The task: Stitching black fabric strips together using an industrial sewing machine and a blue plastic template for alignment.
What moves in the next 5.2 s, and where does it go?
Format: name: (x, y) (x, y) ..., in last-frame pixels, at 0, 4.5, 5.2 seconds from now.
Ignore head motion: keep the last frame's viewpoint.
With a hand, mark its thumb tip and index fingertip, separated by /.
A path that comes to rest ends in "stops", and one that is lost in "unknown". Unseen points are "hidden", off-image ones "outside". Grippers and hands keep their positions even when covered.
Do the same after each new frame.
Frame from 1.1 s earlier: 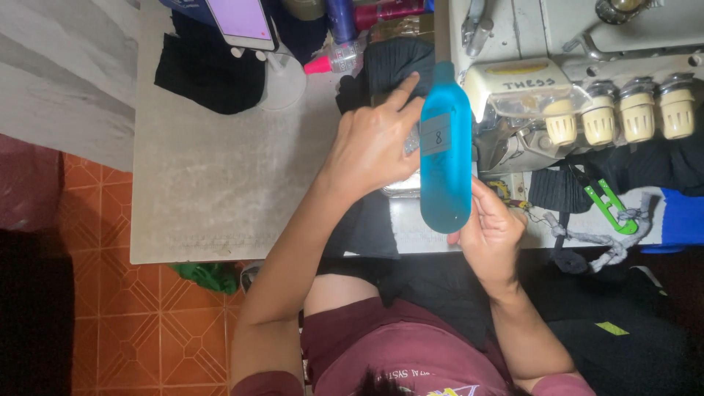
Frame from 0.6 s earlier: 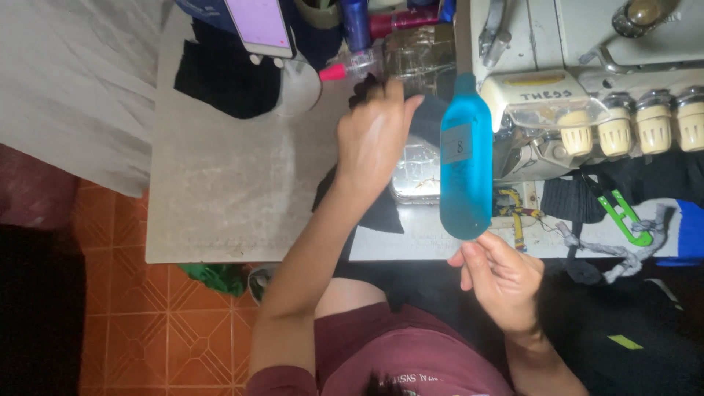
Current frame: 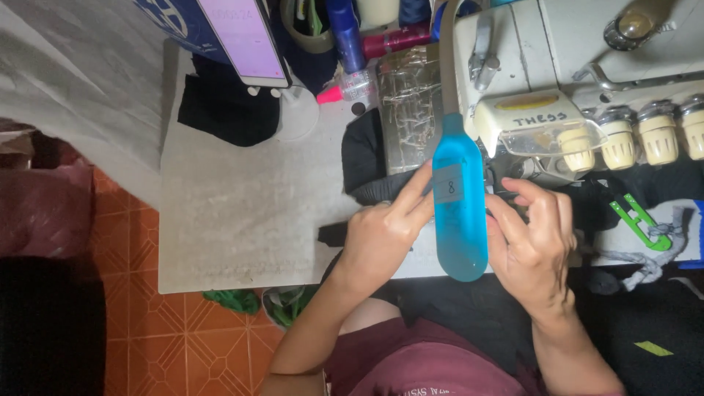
long black ribbed fabric strip: (380, 185) (468, 269) (455, 285)
left hand: (409, 199)/(438, 187) (410, 393)/outside (426, 324)/(423, 321)
right hand: (492, 205)/(485, 198) (457, 302)/(446, 293) (468, 310)/(495, 273)

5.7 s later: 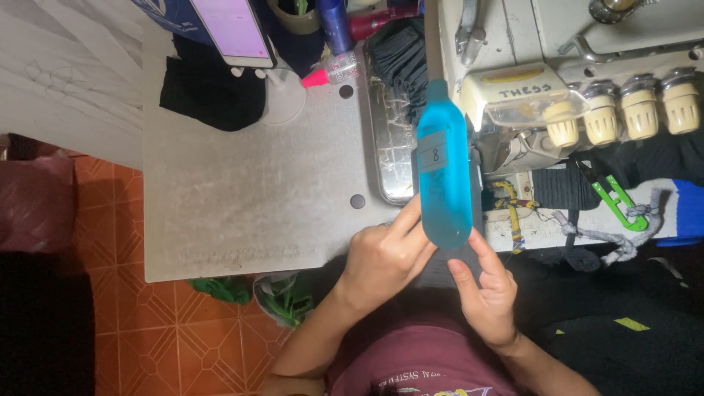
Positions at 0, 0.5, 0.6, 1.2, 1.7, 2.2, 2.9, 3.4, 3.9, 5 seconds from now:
long black ribbed fabric strip: (424, 209) (411, 147) (410, 136) (397, 125) (396, 149) (404, 144) (404, 152) (407, 135) (402, 119) (398, 124)
left hand: (431, 224)/(428, 229) (437, 191)/(429, 149) (439, 180)/(427, 136) (355, 140)/(343, 122) (334, 341)/(349, 330) (424, 283)/(430, 271) (431, 220)/(434, 192) (422, 196)/(427, 172) (415, 167)/(428, 123) (446, 213)/(444, 214)
right hand: (453, 264)/(469, 230) (460, 221)/(466, 189) (457, 217)/(463, 183) (427, 227)/(417, 228) (381, 295)/(359, 281) (560, 263)/(552, 262) (493, 193)/(501, 185) (448, 265)/(449, 240) (432, 305)/(419, 311) (436, 302)/(422, 313)

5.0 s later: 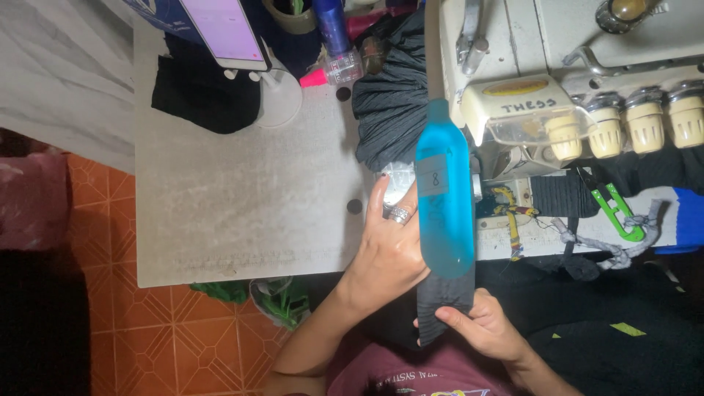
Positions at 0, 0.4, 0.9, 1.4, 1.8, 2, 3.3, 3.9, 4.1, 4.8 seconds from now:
long black ribbed fabric strip: (398, 132) (397, 127) (393, 123) (391, 116) (391, 112) (391, 111) (380, 91) (394, 65) (394, 76) (362, 146)
left hand: (447, 226)/(444, 226) (443, 227)/(448, 227) (447, 229)/(445, 221) (439, 227)/(444, 228) (450, 229)/(449, 225) (443, 226)/(446, 230) (449, 195)/(442, 145) (440, 148)/(434, 77) (424, 100)/(413, 48) (444, 206)/(440, 150)
right hand: (436, 312)/(421, 323) (436, 305)/(423, 312) (435, 303)/(429, 302) (434, 297)/(417, 308) (435, 296)/(420, 304) (440, 292)/(425, 294) (467, 221)/(468, 193) (457, 228)/(468, 199) (462, 238)/(457, 216) (475, 260)/(464, 248)

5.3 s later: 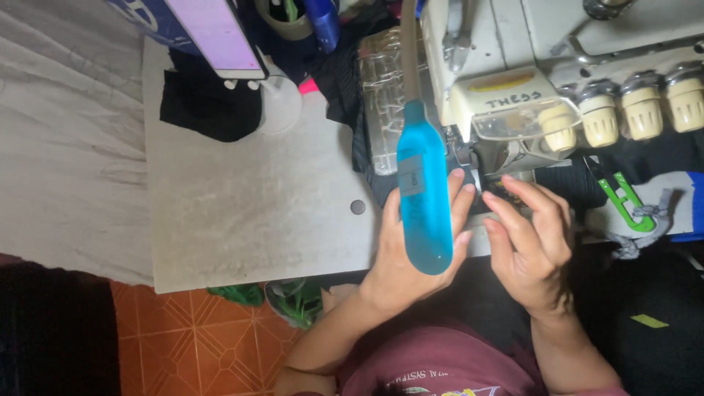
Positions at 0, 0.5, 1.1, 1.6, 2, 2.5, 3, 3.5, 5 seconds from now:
long black ribbed fabric strip: (380, 181) (371, 165) (385, 138) (383, 250) (378, 245) (391, 270) (384, 249) (388, 253) (326, 267)
left hand: (467, 232)/(471, 184) (454, 207)/(467, 174) (363, 171)/(360, 132) (459, 369)/(454, 342) (464, 379)/(441, 358) (382, 253)/(388, 228) (392, 280)/(390, 263) (379, 249)/(361, 225) (427, 272)/(423, 256)
right hand: (490, 215)/(488, 196) (475, 211)/(477, 184) (485, 241)/(479, 223) (463, 247)/(454, 223) (447, 284)/(427, 285) (443, 297)/(425, 303) (441, 302)/(425, 306) (443, 307)/(426, 313) (468, 292)/(491, 255)

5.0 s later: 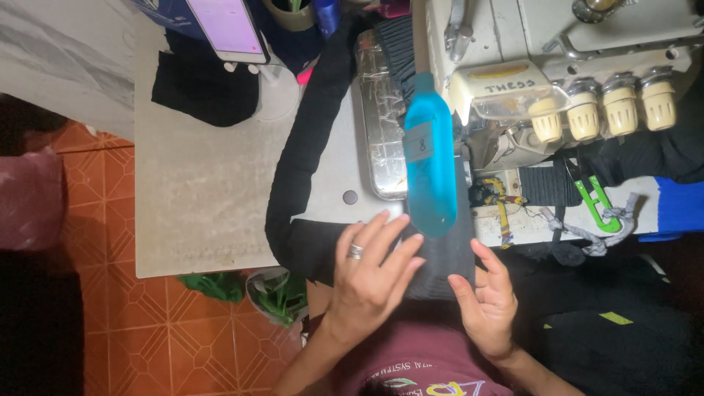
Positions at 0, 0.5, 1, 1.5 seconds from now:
long black ribbed fabric strip: (319, 251) (322, 251) (299, 231) (312, 146)
left hand: (419, 255)/(417, 238) (449, 235)/(436, 219) (445, 187)/(429, 138) (416, 115)/(409, 69)
right hand: (455, 280)/(478, 245) (449, 269)/(458, 241) (452, 235)/(455, 206) (466, 210)/(461, 188)

